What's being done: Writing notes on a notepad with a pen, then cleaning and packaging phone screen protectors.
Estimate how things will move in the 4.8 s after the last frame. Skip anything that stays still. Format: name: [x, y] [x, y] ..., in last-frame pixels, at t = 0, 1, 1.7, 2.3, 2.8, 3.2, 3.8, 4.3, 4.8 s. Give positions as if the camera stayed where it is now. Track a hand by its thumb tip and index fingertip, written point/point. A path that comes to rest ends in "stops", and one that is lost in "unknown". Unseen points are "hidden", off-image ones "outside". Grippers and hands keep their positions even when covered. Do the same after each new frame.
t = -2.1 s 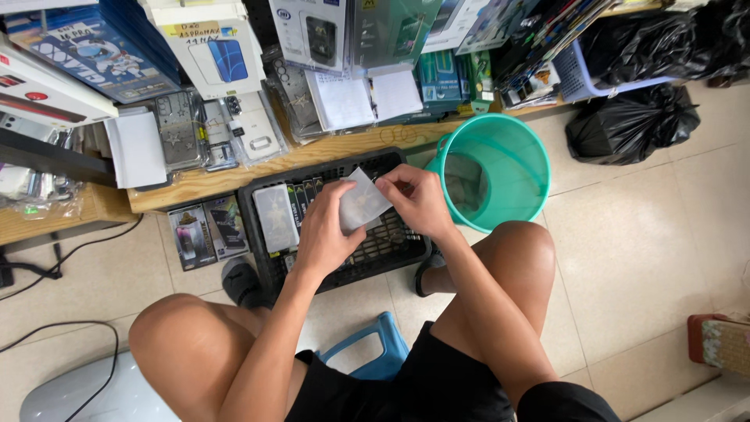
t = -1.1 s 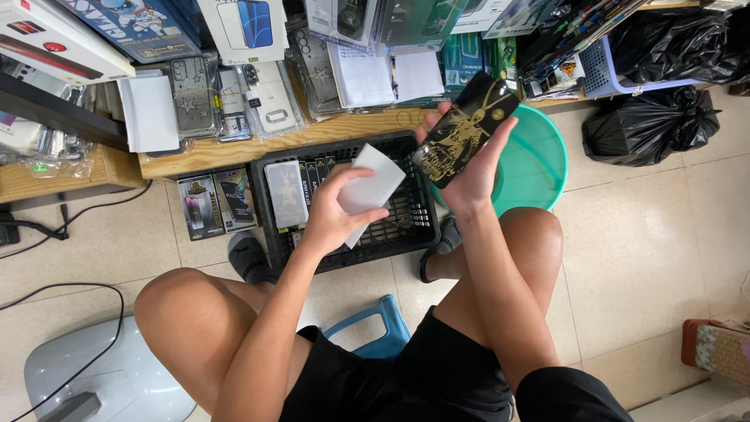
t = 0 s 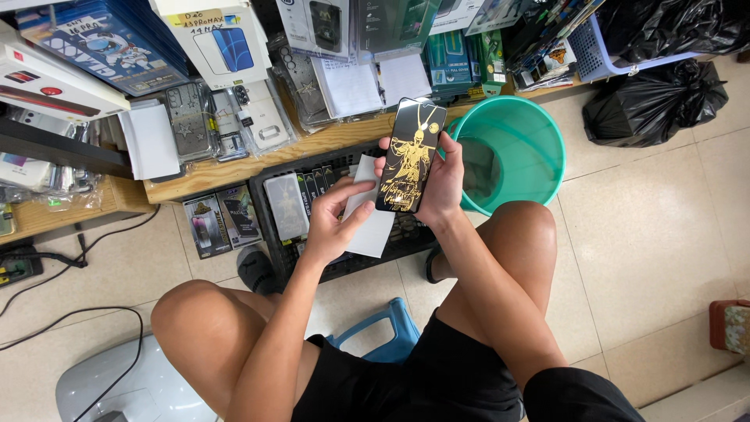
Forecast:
translucent white sleeve: [370, 211] [349, 193] [349, 169] [331, 169] [328, 174] [327, 177] [335, 188] [362, 201] [377, 209]
black screen protector with gold warrior print: [410, 155] [405, 158] [357, 170] [352, 177] [350, 183] [346, 186] [366, 165] [440, 129] [422, 141]
left hand: [374, 206]/[377, 187] [348, 187]/[342, 165] [341, 178]/[339, 157] [333, 172]/[317, 146] [327, 168]/[320, 150] [312, 167]/[321, 160] [320, 172]/[327, 174] [357, 189]/[358, 199] [376, 203]/[377, 205]
right hand: [444, 133]/[394, 137] [441, 136]/[390, 144] [349, 194]/[363, 154] [380, 176]/[373, 158] [377, 180]/[371, 163] [370, 183]/[363, 167] [366, 200]/[378, 146] [472, 125]/[428, 116] [465, 132]/[403, 135]

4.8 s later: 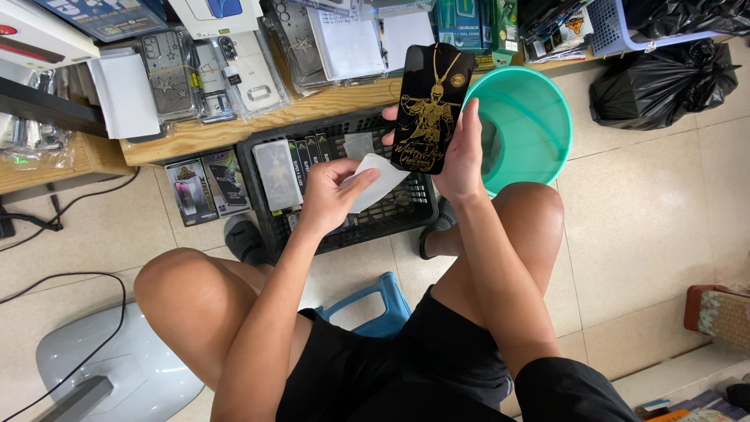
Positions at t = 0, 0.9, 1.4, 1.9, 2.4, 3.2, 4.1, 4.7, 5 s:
translucent white sleeve: [375, 182] [380, 192] [365, 177] [339, 150] [339, 148] [371, 178] [363, 154] stops
black screen protector with gold warrior print: [431, 109] [399, 141] hidden hidden hidden hidden hidden hidden hidden
translucent white sleeve: [277, 175] [277, 175] [277, 175] [277, 175] [277, 175] [277, 175] [264, 176] [287, 171] [318, 135]
left hand: [375, 175]/[375, 177] [378, 173]/[368, 194] [363, 159]/[371, 163] [309, 143]/[301, 119] [311, 149]/[307, 136] [397, 231]/[395, 213] [393, 216]/[393, 198] [382, 199]/[380, 180] [328, 144]/[288, 124]
right hand: [479, 102]/[411, 101] [472, 115]/[400, 113] [383, 156]/[366, 147] [372, 162]/[365, 164] [342, 189]/[355, 129] [371, 208]/[384, 187] [275, 201]/[299, 189] [303, 177]/[314, 173] [360, 153]/[361, 152]

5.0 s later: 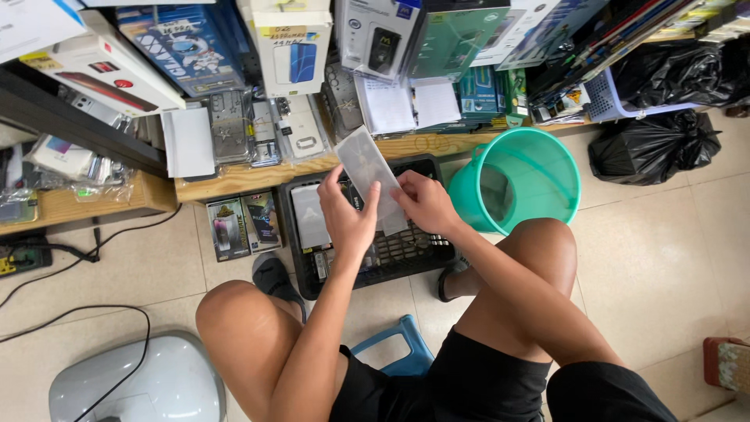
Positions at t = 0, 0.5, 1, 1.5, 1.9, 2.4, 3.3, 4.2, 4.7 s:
translucent white sleeve: [370, 176] [408, 204] [429, 206] [428, 198] [420, 197] [436, 211] [398, 214] [408, 177] [403, 170]
black screen protector with gold warrior print: hidden hidden hidden hidden [427, 179] [463, 172] [462, 174] [412, 198] [406, 196]
left hand: [376, 184]/[340, 167] [388, 181]/[355, 172] [402, 193]/[364, 169] [414, 225]/[404, 173] [411, 224]/[400, 172] [434, 238]/[412, 178] [366, 192]/[368, 191] [384, 185]/[393, 171] [380, 180]/[385, 168]
right hand: [395, 195]/[396, 194] [400, 253]/[399, 230] [403, 253]/[407, 245] [425, 189]/[418, 194] [453, 170]/[447, 176] [483, 187]/[456, 145] [495, 165]/[442, 167] [434, 180]/[399, 191] [428, 185]/[389, 210]

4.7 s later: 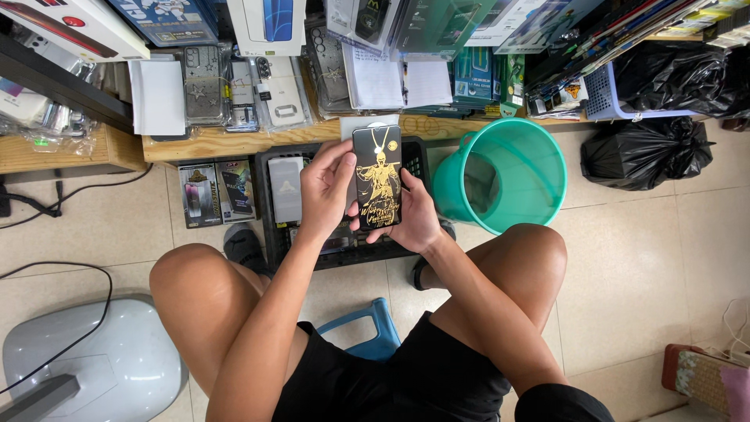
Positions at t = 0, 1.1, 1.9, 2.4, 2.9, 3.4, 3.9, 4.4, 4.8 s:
translucent white sleeve: [362, 147] [380, 167] [366, 192] [365, 183] [383, 188] [398, 198] [400, 228] [397, 217] [385, 205]
black screen protector with gold warrior print: [379, 177] [376, 160] [386, 192] [377, 180] [425, 156] [464, 145] [425, 157] [429, 166] hidden
left hand: [351, 158]/[359, 145] [368, 167]/[361, 140] [372, 184]/[370, 160] [365, 177]/[355, 155] [372, 170]/[365, 163] [387, 203]/[378, 187] [401, 217]/[400, 206] [397, 203]/[396, 210] [386, 191]/[387, 194]
right hand: [403, 168]/[359, 191] [360, 200]/[392, 155] [399, 171]/[414, 176] [378, 187]/[405, 146] [425, 166]/[434, 143] [517, 140]/[436, 123] [466, 145]/[401, 135] [492, 147]/[456, 130] [420, 162]/[396, 169]

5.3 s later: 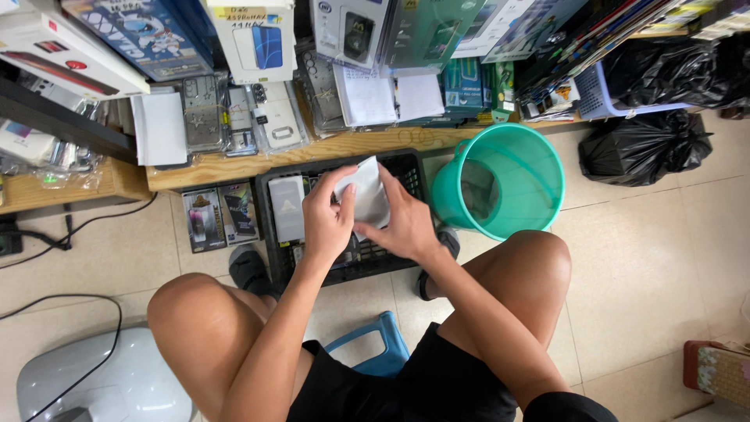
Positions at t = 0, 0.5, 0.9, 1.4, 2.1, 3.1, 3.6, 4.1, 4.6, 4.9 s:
translucent white sleeve: [366, 193] [359, 189] [374, 194] [372, 212] [368, 196] stops
left hand: [349, 185]/[355, 168] [350, 187]/[347, 173] [370, 203]/[363, 185] [403, 240]/[407, 231] [402, 246]/[405, 241] [401, 251]/[403, 243] [398, 246]/[402, 238] [407, 248]/[407, 238] [400, 248]/[402, 237] [400, 247]/[399, 238]
right hand: [358, 229]/[379, 164] [349, 222]/[376, 168] [367, 215]/[394, 191] [383, 232]/[394, 209] [360, 204]/[374, 194] [290, 226]/[303, 225] [309, 224]/[313, 230] [299, 232]/[309, 231] [307, 228]/[308, 230] [302, 228]/[308, 242]

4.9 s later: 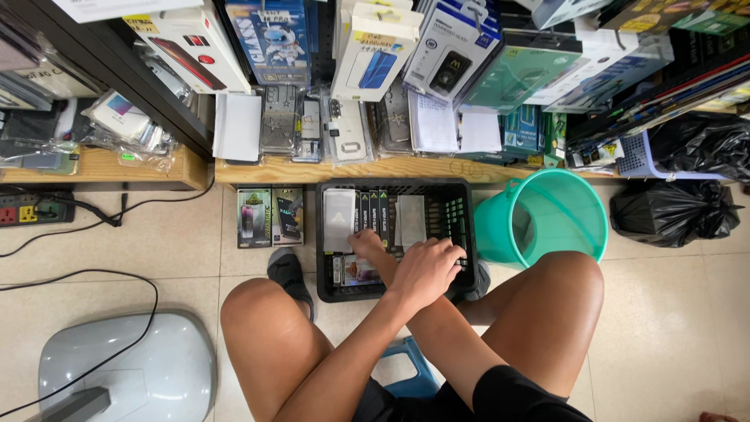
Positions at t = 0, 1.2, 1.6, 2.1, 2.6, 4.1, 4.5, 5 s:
translucent white sleeve: [339, 219] [433, 210] [437, 211] [449, 209] [451, 209] [435, 199] [433, 179] [416, 187]
black screen protector with gorilla logo: hidden hidden hidden hidden [475, 192] [510, 185] [450, 203] [438, 218]
left hand: [458, 270]/[458, 262] [445, 198]/[420, 180] [454, 205]/[427, 183] [451, 231]/[440, 183] [456, 237]/[441, 186] [429, 202]/[417, 179] [430, 191]/[434, 184] [409, 180]/[415, 201]
right hand: [348, 239]/[353, 253] [443, 265]/[450, 248] [435, 251]/[446, 245] [469, 198]/[461, 202] [502, 188]/[489, 193] [543, 184]/[493, 179] [473, 200]/[436, 204] [457, 209]/[422, 228]

